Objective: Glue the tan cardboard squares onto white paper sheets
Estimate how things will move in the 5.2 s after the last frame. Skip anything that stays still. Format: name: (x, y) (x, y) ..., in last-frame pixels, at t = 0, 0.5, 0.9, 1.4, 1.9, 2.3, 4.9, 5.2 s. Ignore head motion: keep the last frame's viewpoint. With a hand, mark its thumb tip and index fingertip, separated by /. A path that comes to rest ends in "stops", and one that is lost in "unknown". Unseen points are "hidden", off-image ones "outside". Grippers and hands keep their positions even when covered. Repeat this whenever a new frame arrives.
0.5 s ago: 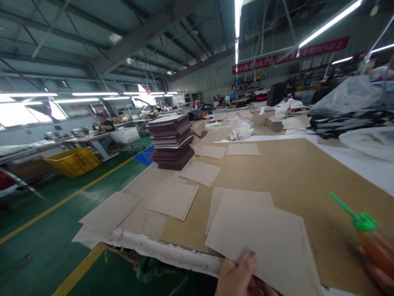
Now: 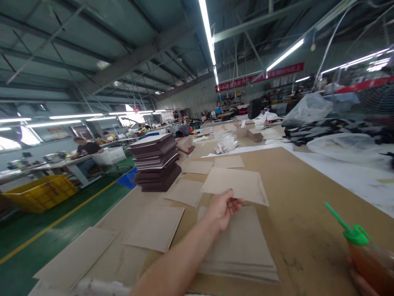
glue bottle with green nozzle: hidden (383, 278) (339, 259) (328, 251) (329, 248) (337, 253) (234, 188) (239, 180)
tan cardboard square: (235, 185) (207, 179) stops
tan cardboard square: (239, 237) (239, 237) (239, 237) (239, 237) (234, 231) (218, 182) (233, 171) (229, 168)
left hand: (232, 190)/(235, 193) (225, 191)/(225, 198) (205, 242)/(209, 234) (221, 248)/(224, 208) (220, 234)/(219, 202) (202, 182)/(195, 180) (235, 184)/(238, 186) (233, 183)/(237, 183)

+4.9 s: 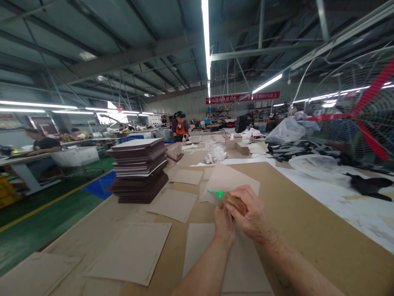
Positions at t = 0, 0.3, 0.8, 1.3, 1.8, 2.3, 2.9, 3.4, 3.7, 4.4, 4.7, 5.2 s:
glue bottle with green nozzle: (234, 202) (239, 194) (248, 176) (241, 190) (257, 175) (272, 182) (283, 188) (289, 185) (308, 196) (309, 227) (309, 229) (304, 248)
tan cardboard square: (230, 183) (227, 180) (231, 192) (227, 186) (234, 192) (232, 191) (236, 192) (237, 191) (237, 192) (237, 193) (235, 193) (233, 194)
left hand: (230, 197)/(233, 199) (229, 196)/(232, 196) (232, 197)/(231, 196) (232, 197)/(233, 197) (234, 197)/(232, 196) (232, 196)/(230, 196) (235, 198)/(232, 198) (235, 198)/(232, 197) (234, 198)/(230, 197) (231, 197)/(228, 197) stops
right hand: (232, 203)/(230, 197) (234, 195)/(234, 188) (244, 176)/(244, 172) (237, 192)/(236, 187) (252, 177)/(253, 171) (266, 184)/(268, 180) (276, 188)/(277, 183) (281, 186)/(282, 180) (299, 197)/(301, 191) (302, 228)/(299, 219) (301, 232)/(299, 223) (298, 249)/(294, 239)

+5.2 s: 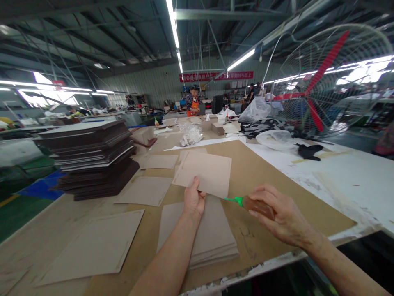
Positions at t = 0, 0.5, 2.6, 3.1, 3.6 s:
glue bottle with green nozzle: (258, 206) (260, 191) (307, 214) (315, 220) (318, 227)
tan cardboard square: (203, 173) (205, 173) hidden hidden (177, 187)
right hand: (254, 208)/(251, 201) (254, 195)/(253, 186) (319, 221)/(308, 207) (330, 224)/(320, 214) (326, 223)/(325, 214)

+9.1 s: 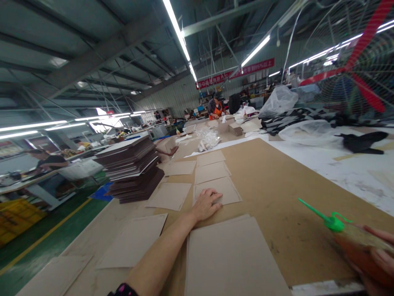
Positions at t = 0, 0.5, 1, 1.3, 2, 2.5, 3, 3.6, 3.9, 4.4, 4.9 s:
glue bottle with green nozzle: hidden hidden (363, 251) (339, 252) (277, 235) (288, 243) (294, 243) (270, 245) (279, 234) (282, 242) (286, 214)
tan cardboard square: (217, 192) (217, 187) (183, 206) stops
tan cardboard square: (231, 259) (231, 259) (231, 259) (231, 259) (231, 259) (233, 263) (232, 273) (212, 210) (228, 210) (236, 232) (249, 226)
left hand: (221, 206)/(222, 196) (222, 199)/(222, 191) (193, 213)/(194, 223) outside/(186, 285) outside/(193, 283) outside/(189, 278) (195, 290)/(183, 259) (222, 244)/(212, 231) (212, 271)/(215, 245) (207, 218)/(211, 223) (227, 221)/(229, 217)

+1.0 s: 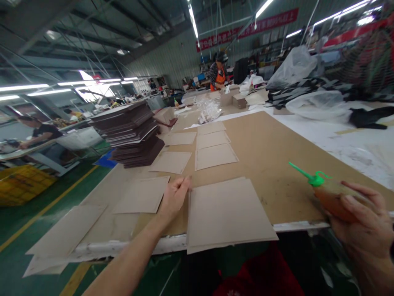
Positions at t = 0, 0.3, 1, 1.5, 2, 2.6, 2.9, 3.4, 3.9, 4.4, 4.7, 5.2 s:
glue bottle with green nozzle: (336, 200) (317, 200) (267, 190) (276, 194) (281, 194) (261, 193) (270, 186) (272, 192) (279, 170) (249, 172) (240, 186) (242, 184)
tan cardboard square: (227, 211) (227, 211) (227, 211) (226, 211) (224, 217) (210, 172) (226, 171) (231, 189) (242, 185) (238, 178) (242, 175) (241, 174)
left hand: (193, 174)/(193, 183) (187, 233)/(187, 224) (199, 241)/(193, 223) (199, 241)/(189, 220) (195, 225)/(184, 207) (219, 195)/(210, 187) (210, 211)/(213, 195) (207, 174)/(209, 180) (223, 180)/(225, 177) (227, 178)/(231, 175) (230, 179)/(236, 179) (231, 179)/(237, 183)
right hand: (337, 197)/(347, 187) (319, 194)/(318, 183) (267, 180)/(259, 175) (280, 186)/(265, 174) (286, 185)/(266, 172) (266, 184)/(251, 172) (267, 173)/(252, 167) (270, 180)/(257, 175) (281, 164)/(273, 157) (244, 173)/(246, 162) (238, 187)/(234, 175) (237, 190)/(232, 177)

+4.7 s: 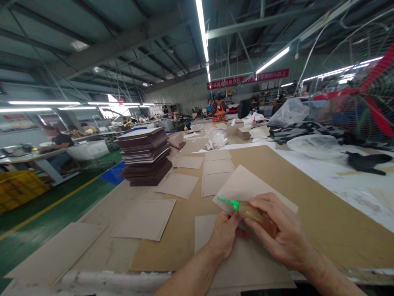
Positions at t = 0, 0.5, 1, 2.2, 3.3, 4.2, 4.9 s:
glue bottle with green nozzle: (256, 217) (258, 215) (257, 220) (273, 190) (298, 185) (343, 209) (341, 258)
tan cardboard square: (252, 206) (252, 205) (252, 204) (251, 209) (253, 207) (244, 199) (240, 196)
left hand: (243, 209)/(248, 210) (244, 209)/(249, 214) (244, 209)/(250, 213) (244, 211)/(244, 204) (244, 210)/(242, 208) (237, 207)/(231, 205) (234, 205)/(228, 203)
right hand: (253, 218)/(250, 205) (253, 220)/(249, 207) (254, 221)/(248, 209) (266, 191)/(265, 182) (289, 185)/(287, 178) (331, 207)/(328, 198) (331, 257)/(320, 242)

